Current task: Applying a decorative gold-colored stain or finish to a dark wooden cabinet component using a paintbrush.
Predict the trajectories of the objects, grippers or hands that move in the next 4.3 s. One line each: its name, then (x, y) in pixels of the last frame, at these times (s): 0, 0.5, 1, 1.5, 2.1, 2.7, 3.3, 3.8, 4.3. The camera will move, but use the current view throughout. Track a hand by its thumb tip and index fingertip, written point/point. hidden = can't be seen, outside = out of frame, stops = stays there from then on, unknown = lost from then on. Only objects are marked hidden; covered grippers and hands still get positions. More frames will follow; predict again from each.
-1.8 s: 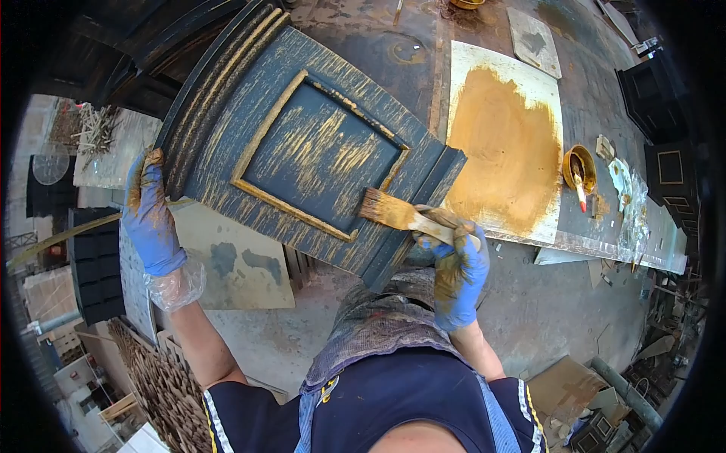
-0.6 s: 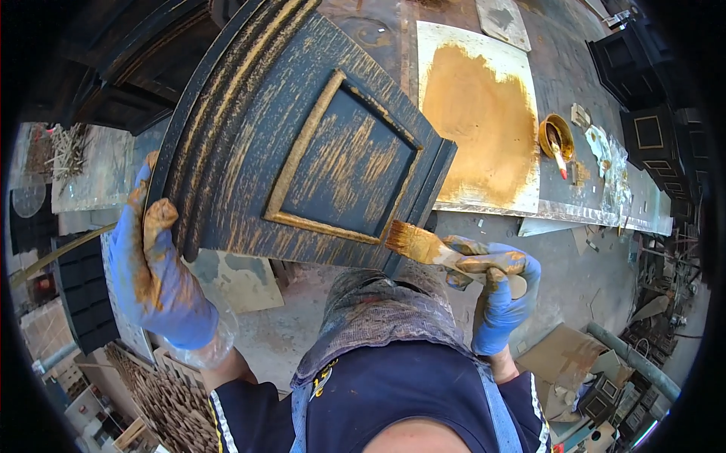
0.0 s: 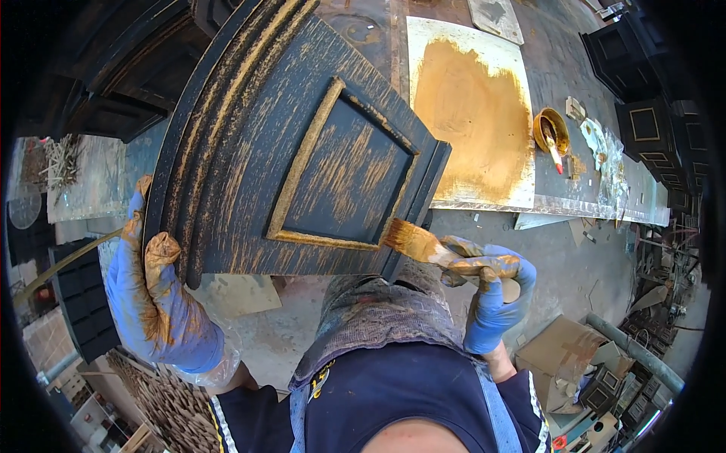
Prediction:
dark wooden cabinet box with gold trim: (321, 161) (327, 162) (326, 165) (335, 169) (323, 173) (331, 172) (305, 177) (254, 182) (233, 197)
wide wooden-handled paintbrush: (440, 253) (435, 255) (443, 238) (455, 225) (457, 202) (459, 191) (518, 187) (570, 142) (563, 134)
left hand: (151, 248)/(135, 214) (154, 259)/(131, 218) (145, 257)/(123, 218) (149, 271)/(127, 232) (144, 279)/(118, 248) (153, 281)/(123, 245) (123, 269)/(112, 240) (114, 254)/(98, 239) (100, 268)/(87, 252)
right hand: (479, 269)/(499, 259) (468, 272)/(488, 262) (476, 257)/(495, 245) (485, 241)/(507, 231) (488, 219)/(508, 211) (493, 205)/(511, 201) (567, 197)/(565, 195) (590, 151)/(591, 151) (574, 133)/(576, 132)

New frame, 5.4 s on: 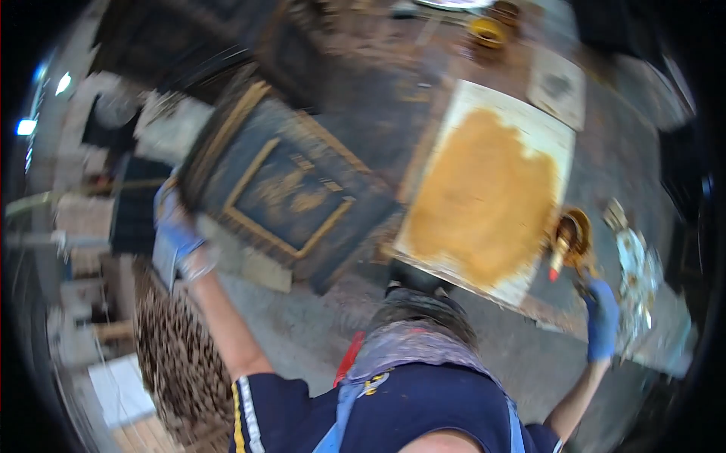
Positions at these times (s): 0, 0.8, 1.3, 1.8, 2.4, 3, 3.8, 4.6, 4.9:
dark wooden cabinet box with gold trim: (289, 190) (277, 185) (276, 185) (275, 184) (279, 185) (282, 184) (280, 181) stops
wide wooden-handled paintbrush: (586, 272) (316, 112) (321, 107) (336, 113) (355, 132) (366, 143) (370, 129) (286, 118) (293, 124)
left hand: (171, 188)/(174, 176) (181, 180)/(183, 172) (179, 183)/(182, 174) (179, 178)/(182, 171) (183, 176)/(183, 169) (186, 173)/(182, 159) (188, 168)/(185, 155) (191, 160)/(191, 152) (192, 161)/(191, 152)
right hand: (591, 295)/(594, 282) (341, 55)/(329, 70) (343, 52)/(335, 65) (356, 62)/(348, 72) (373, 79)/(370, 81) (382, 90)/(379, 94) (389, 81)/(383, 86) (280, 96)/(294, 76) (289, 101)/(300, 84)

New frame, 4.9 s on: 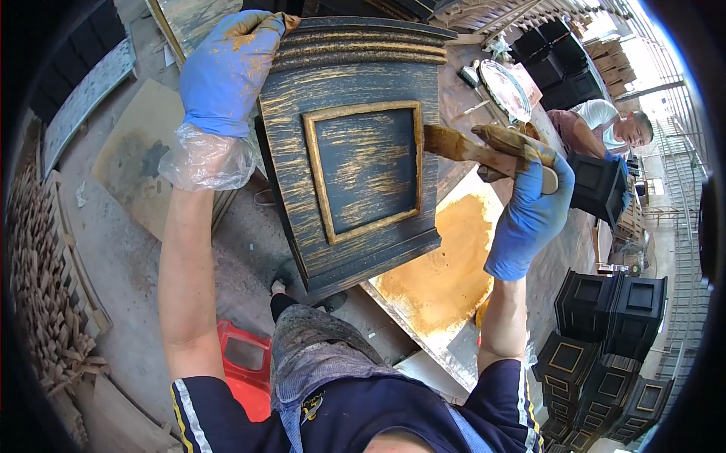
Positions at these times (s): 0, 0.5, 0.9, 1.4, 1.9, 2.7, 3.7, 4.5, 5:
dark wooden cabinet box with gold trim: (354, 159) (352, 160) (353, 161) (353, 162) (353, 161) (359, 166) (369, 189) (341, 192) (352, 185)
wide wooden-handled paintbrush: (481, 155) (466, 168) (468, 178) (469, 201) (462, 219) (481, 246) (442, 279) (473, 279) (433, 253)
left hand: (267, 36)/(274, 25) (255, 40)/(273, 22) (277, 22)/(279, 17) (275, 11)/(276, 19) (273, 11)/(277, 17) (253, 53)/(258, 34) (232, 94)/(220, 73) (208, 98)/(209, 78) (224, 97)/(229, 74)
right hand: (521, 154)/(530, 150) (508, 169)/(521, 163) (504, 178)/(517, 174) (501, 203)/(514, 197) (494, 224)/(500, 219) (533, 269)/(521, 255) (452, 313)/(481, 293) (497, 323)/(487, 299) (454, 288)/(455, 276)

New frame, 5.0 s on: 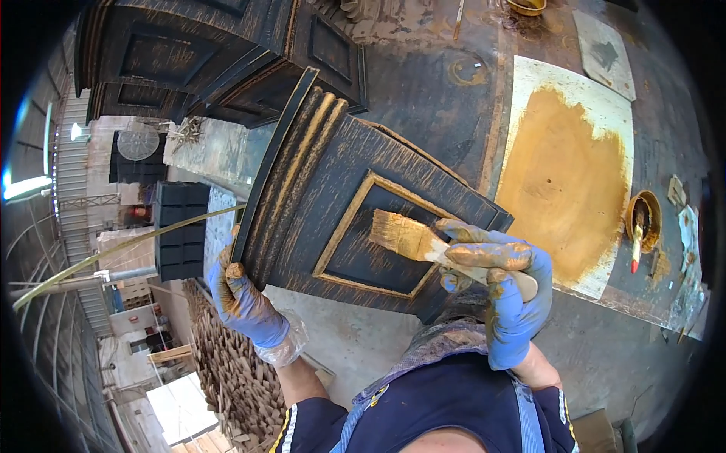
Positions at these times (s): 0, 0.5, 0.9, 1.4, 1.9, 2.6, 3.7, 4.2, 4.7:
dark wooden cabinet box with gold trim: (363, 221) (368, 216) (366, 215) (364, 212) (363, 213) (370, 216) (348, 185) (345, 198) (376, 240)
wide wooden-handled paintbrush: (438, 249) (420, 250) (438, 241) (412, 250) (399, 251) (396, 279) (456, 129) (483, 157) (481, 251)
left hand: (227, 267)/(226, 248) (239, 262)/(233, 244) (236, 261)/(231, 240) (233, 258)/(230, 239) (235, 253)/(233, 235) (245, 246)/(239, 232) (230, 191)/(229, 183) (233, 191)/(233, 185) (283, 175)/(289, 171)
right hand: (484, 274)/(491, 253) (464, 277)/(479, 264) (480, 275)/(497, 262) (464, 280)/(481, 265) (439, 284)/(459, 273) (438, 317)/(450, 303) (524, 148)/(499, 126) (516, 178)/(497, 146) (515, 266)/(508, 233)

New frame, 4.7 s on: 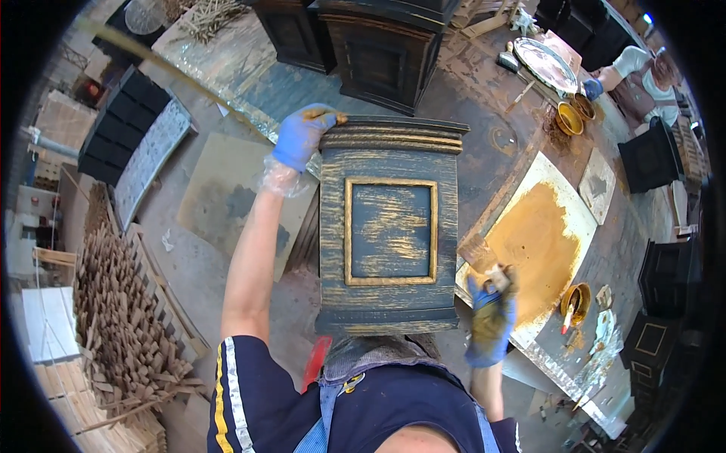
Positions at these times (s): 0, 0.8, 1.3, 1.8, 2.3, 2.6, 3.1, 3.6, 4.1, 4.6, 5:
dark wooden cabinet box with gold trim: (389, 226) (390, 227) (391, 226) (389, 226) (391, 226) (390, 227) (391, 226) (393, 225) (376, 225) (372, 220) (381, 222)
wide wooden-handled paintbrush: (491, 270) (381, 155) (371, 155) (381, 154) (416, 149) (438, 151) (451, 161) (491, 157) (508, 203) (489, 174) (454, 138)
left hand: (335, 117)/(340, 117) (344, 118)/(345, 117) (344, 117)/(344, 116) (343, 119)/(344, 118) (339, 119)/(341, 120) (337, 119)/(342, 121) (337, 117)/(343, 120) (336, 121)/(338, 115) (325, 120)/(331, 117) (326, 121)/(325, 119) (301, 124)/(314, 101)
right hand: (520, 287)/(514, 263) (385, 144)/(389, 124) (372, 145)/(375, 119) (386, 143)/(389, 123) (424, 142)/(432, 117) (449, 143)/(457, 123) (468, 153)/(478, 134) (527, 146)/(531, 134) (539, 208)/(519, 186) (516, 189)/(498, 162) (487, 142)/(463, 122)

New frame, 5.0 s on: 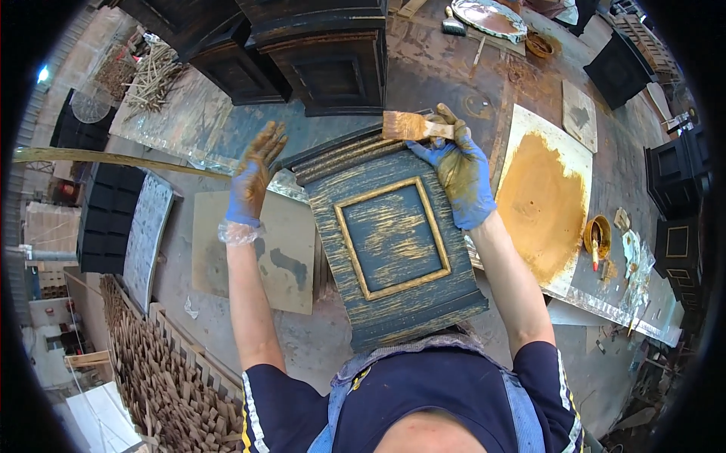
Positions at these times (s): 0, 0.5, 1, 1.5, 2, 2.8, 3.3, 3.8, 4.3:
dark wooden cabinet box with gold trim: (388, 236) (398, 245) (406, 273) (408, 205) (467, 197) (472, 197) (439, 180) (446, 179) (429, 175)
wide wooden-handled paintbrush: (429, 128) (493, 142) (617, 209) (626, 259) (623, 272) (609, 232) (606, 235) (606, 231) (620, 244)
left hand: (274, 168)/(278, 140) (310, 192)/(316, 176) (367, 188)/(379, 170) (323, 89)/(320, 64) (444, 152)/(439, 121) (423, 219)/(434, 180) (367, 155)/(363, 121) (374, 149)/(371, 110) (332, 140)/(329, 108)
right hand: (463, 120)/(432, 108) (524, 140)/(500, 122) (629, 221)/(626, 198) (637, 267)/(635, 247) (635, 274)/(632, 267) (614, 236)/(614, 233) (612, 238)/(612, 236) (614, 233)/(615, 231) (632, 240)/(631, 238)

